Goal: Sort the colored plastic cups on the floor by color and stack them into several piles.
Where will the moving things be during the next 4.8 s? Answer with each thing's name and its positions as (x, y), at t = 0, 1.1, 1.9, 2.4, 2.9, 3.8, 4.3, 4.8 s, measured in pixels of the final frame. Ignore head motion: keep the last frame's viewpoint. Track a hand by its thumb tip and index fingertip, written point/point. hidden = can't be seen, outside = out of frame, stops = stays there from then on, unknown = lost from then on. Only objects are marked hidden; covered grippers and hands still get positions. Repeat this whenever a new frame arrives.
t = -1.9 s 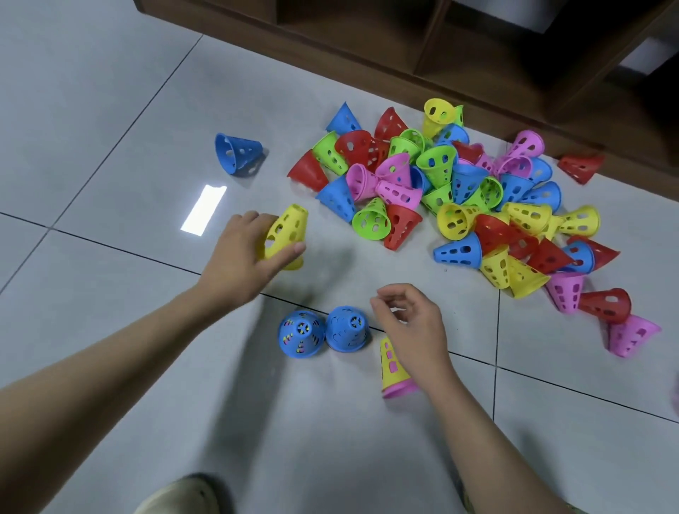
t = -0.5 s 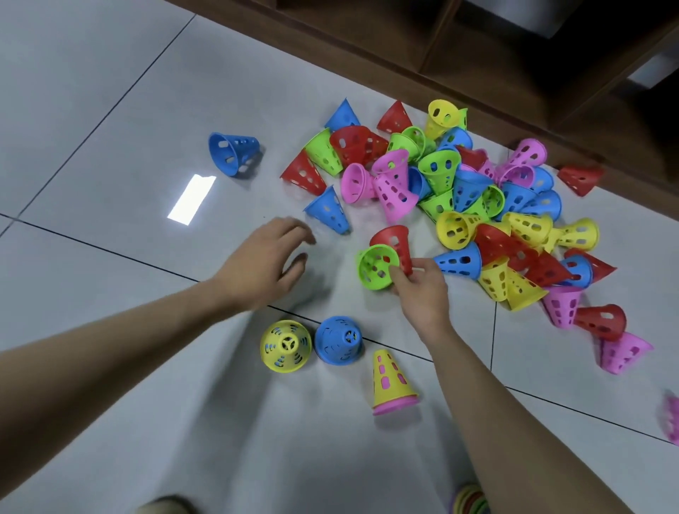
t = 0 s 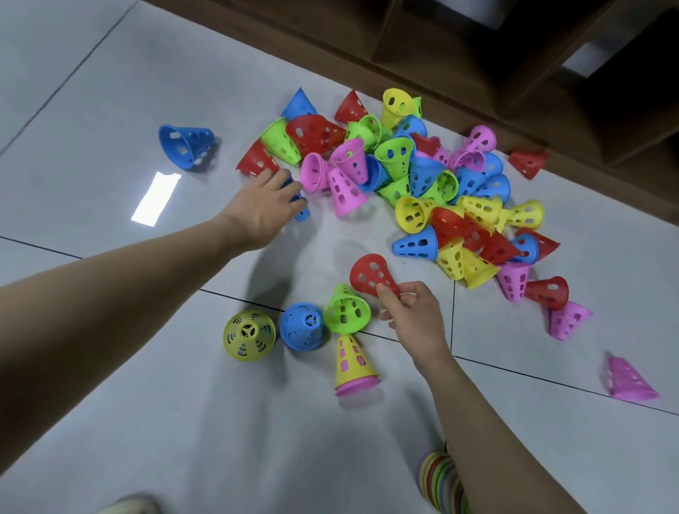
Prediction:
green perforated cup: (346, 309) (346, 309) (333, 322) (339, 319) (335, 292) (306, 296) (309, 301) (309, 301)
red perforated cup: (373, 276) (299, 329) (298, 319) (298, 319) (298, 319) hidden hidden hidden
blue perforated cup: (298, 203) (229, 264) (237, 342) (245, 322) (252, 312) (261, 311) stops
blue perforated cup: (186, 145) (186, 145) (186, 145) (186, 145) (186, 145) (190, 139) (182, 187) (248, 274)
yellow perforated cup: (352, 361) (352, 361) (352, 361) (352, 361) (352, 361) (345, 358) (341, 356) (343, 314)
left hand: (274, 211)/(300, 196) (254, 275)/(245, 246) (255, 350)/(249, 315) (257, 331)/(256, 302) (260, 321)/(264, 288) (207, 169)/(198, 122) (201, 200)/(169, 183) (264, 290)/(254, 256)
right hand: (380, 285)/(392, 293) (307, 335)/(311, 319) (315, 332)/(317, 289) (331, 286)/(348, 270) (346, 271)/(353, 266) (306, 307)/(317, 286) (328, 340)/(355, 324) (356, 286)/(365, 280)

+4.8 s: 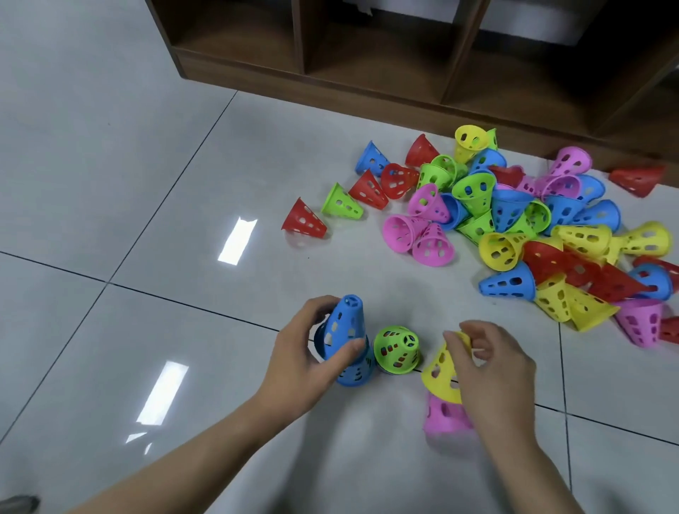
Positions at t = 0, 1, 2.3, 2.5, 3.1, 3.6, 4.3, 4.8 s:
blue perforated cup: (344, 326) (352, 360) hidden hidden hidden hidden hidden hidden
red perforated cup: (303, 219) (311, 216) (353, 355) (350, 361) (376, 346) (398, 334) stops
yellow perforated cup: (446, 371) (394, 347) (403, 348) (452, 335) (452, 335) (452, 335) hidden hidden
pink perforated cup: (447, 415) (447, 415) (447, 415) (447, 415) (447, 415) (447, 415) (452, 392) (455, 400)
blue perforated cup: (509, 283) (509, 283) (509, 283) (509, 283) (502, 299) (485, 289) (447, 336) (447, 336)
pink perforated cup: (401, 232) (401, 232) (401, 232) (401, 232) (401, 232) (401, 232) (411, 239) (397, 280)
left hand: (359, 342)/(348, 308) (304, 239)/(312, 203) (375, 378)/(361, 340) (364, 383)/(357, 342) (393, 367)/(387, 327) (414, 355)/(409, 314) (419, 258)/(409, 235) (400, 304)/(382, 268)
right hand: (450, 335)/(459, 328) (397, 346)/(405, 332) (390, 355)/(398, 333) (445, 325)/(455, 302) (529, 312)/(519, 293) (489, 283)/(503, 266) (439, 384)/(458, 378) (443, 388)/(459, 408)

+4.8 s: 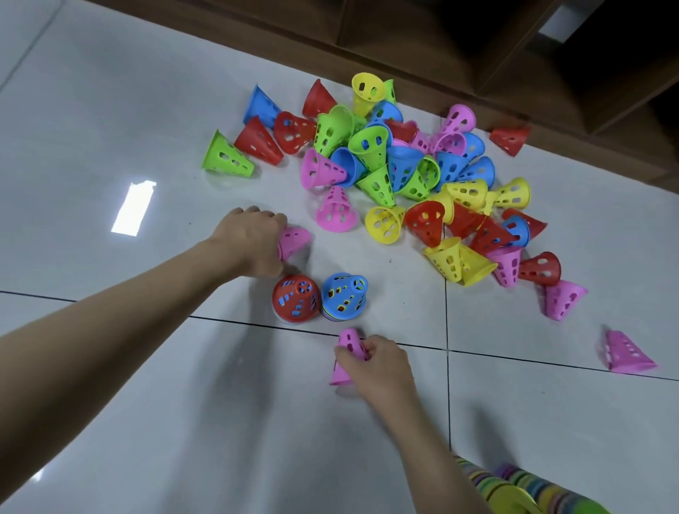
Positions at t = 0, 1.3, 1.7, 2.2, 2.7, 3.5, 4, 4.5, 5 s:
pink perforated cup: (348, 357) (345, 298) (345, 298) (345, 298) (345, 298) hidden hidden hidden hidden
pink perforated cup: (293, 243) (300, 300) (296, 302) (296, 302) hidden hidden hidden hidden hidden
pink perforated cup: hidden (206, 308) (206, 308) (222, 279) (303, 307) (297, 300) stops
yellow perforated cup: (446, 259) (446, 259) (446, 259) (449, 254) (441, 251) (346, 292) stops
left hand: (297, 268)/(277, 231) (315, 318)/(305, 282) (254, 289)/(248, 250) (231, 278)/(218, 253) (308, 313)/(304, 280) (295, 321)/(294, 259) (228, 247)/(233, 175) (244, 63)/(250, 24) (346, 193)/(344, 177)
right hand: (340, 347)/(355, 362) (369, 281)/(371, 275) (389, 281)/(385, 274) (443, 261)/(452, 247) (430, 266)/(451, 248) (364, 298)/(369, 275) (467, 281)/(466, 271) (526, 216)/(520, 203) (430, 232)/(432, 241)

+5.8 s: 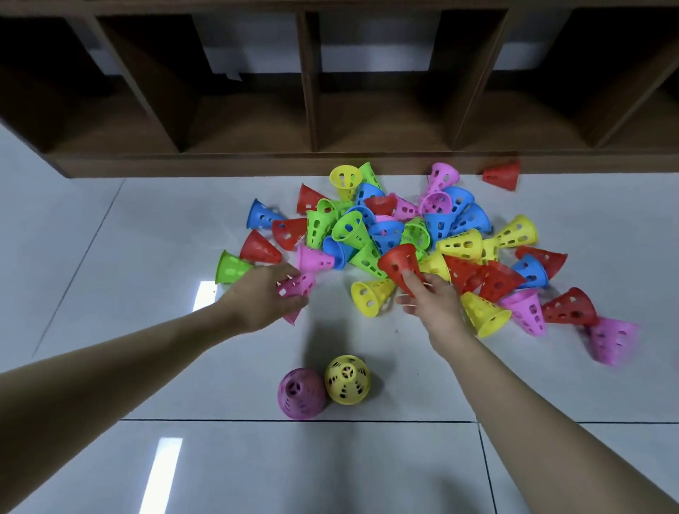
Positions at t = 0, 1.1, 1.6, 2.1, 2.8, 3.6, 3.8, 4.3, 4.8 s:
green perforated cup: (231, 268) (231, 268) (231, 268) (231, 268) (231, 268) (231, 268) (231, 268) (231, 268) (244, 283)
pink perforated cup: (295, 290) (303, 392) (303, 392) (303, 392) (303, 392) (303, 392) hidden hidden hidden
pink perforated cup: (314, 259) (314, 259) (314, 259) (314, 282) (283, 313) (292, 380) (301, 394) stops
red perforated cup: (401, 266) (353, 372) (346, 380) (346, 380) (346, 380) hidden hidden hidden hidden
red perforated cup: hidden (357, 343) (357, 343) (355, 338) (376, 323) (347, 381) stops
left hand: (305, 297)/(298, 287) (300, 387)/(308, 372) (284, 303)/(288, 274) (306, 301)/(298, 272) (290, 340)/(275, 315) (300, 407)/(296, 361) (297, 410)/(299, 357) (225, 298)/(232, 259) (248, 287)/(243, 271)
right hand: (406, 271)/(406, 278) (353, 374)/(361, 360) (370, 359)/(387, 338) (350, 348)/(370, 335) (369, 329)/(384, 327) (361, 365)/(369, 349) (366, 342)/(374, 333) (383, 303)/(381, 272) (373, 307)/(371, 276)

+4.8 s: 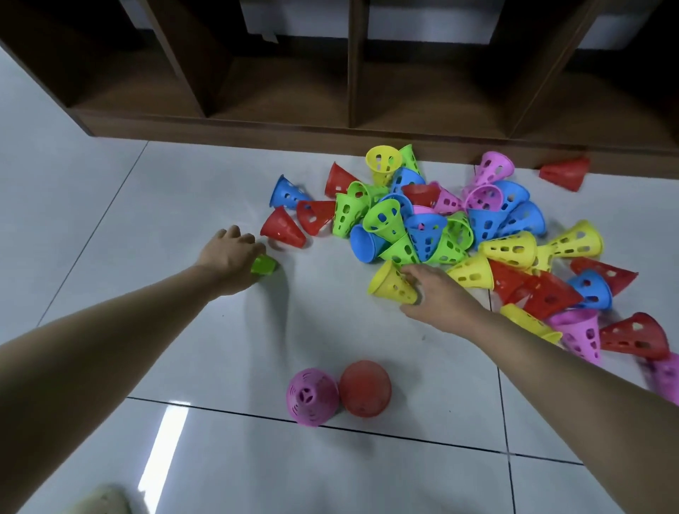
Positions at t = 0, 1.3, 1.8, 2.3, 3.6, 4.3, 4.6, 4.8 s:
green perforated cup: (262, 265) (324, 362) (332, 333) (332, 333) hidden hidden hidden hidden
yellow perforated cup: (393, 284) (371, 385) (371, 385) (371, 385) hidden hidden hidden hidden
red perforated cup: (282, 227) (282, 227) (282, 227) (278, 252) (333, 335) stops
green perforated cup: (400, 252) (400, 252) (400, 252) (385, 259) (371, 387) stops
green perforated cup: (384, 219) (384, 219) (384, 219) (384, 219) (384, 219) (382, 296) (347, 268) (329, 259)
yellow perforated cup: (472, 272) (472, 272) (472, 272) (472, 272) (472, 272) (467, 291) (456, 309) (442, 312)
left hand: (265, 271)/(262, 252) (328, 377)/(332, 337) (304, 291)/(309, 262) (288, 264)/(269, 246) (319, 294)/(336, 290) (388, 315)/(377, 293) (356, 279)/(340, 276) (343, 271)/(340, 250)
right hand: (401, 308)/(401, 273) (385, 364)/(386, 352) (398, 272)/(412, 247) (376, 269)/(390, 253) (402, 376)/(398, 358) (464, 301)/(471, 266) (450, 315)/(459, 293) (435, 315)/(441, 304)

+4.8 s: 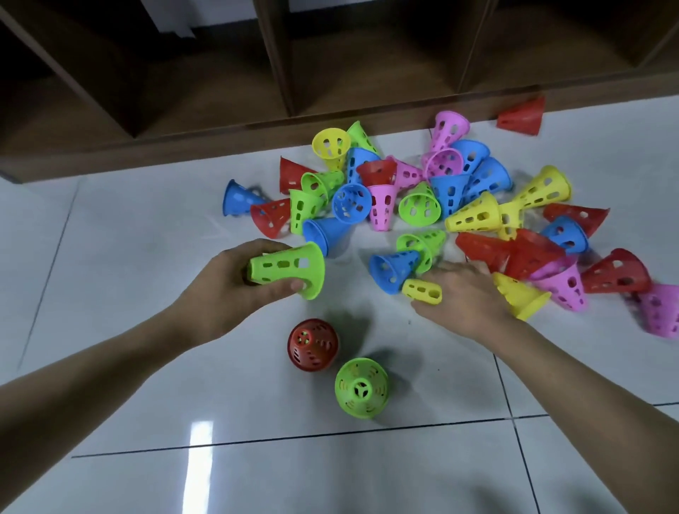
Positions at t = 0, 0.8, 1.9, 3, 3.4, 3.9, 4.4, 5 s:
yellow perforated cup: (522, 297) (522, 297) (504, 330) (367, 361) (363, 389) stops
green perforated cup: (290, 268) (312, 346) (315, 354) (315, 354) hidden hidden hidden hidden
blue perforated cup: (393, 270) (393, 270) (408, 298) (306, 327) (318, 354) stops
yellow perforated cup: (423, 290) (377, 344) (353, 388) (353, 388) hidden hidden hidden hidden
green perforated cup: (423, 248) (423, 248) (423, 248) (423, 248) (423, 248) (431, 247) (426, 276) (319, 318)
pink perforated cup: (561, 283) (561, 283) (561, 283) (561, 283) (561, 283) (561, 280) (537, 281) (464, 298)
left hand: (302, 283)/(296, 259) (318, 366)/(318, 329) (423, 306)/(386, 301) (317, 353)/(310, 320) (327, 305)/(318, 288) (445, 267)/(410, 229) (444, 302)/(407, 269) (341, 361)/(315, 302)
right hand: (415, 298)/(419, 285) (379, 339)/(384, 338) (490, 314)/(512, 305) (364, 360)/(377, 337) (359, 378)/(367, 357) (563, 295)/(572, 294) (546, 298)/(566, 282) (488, 313)/(485, 306)

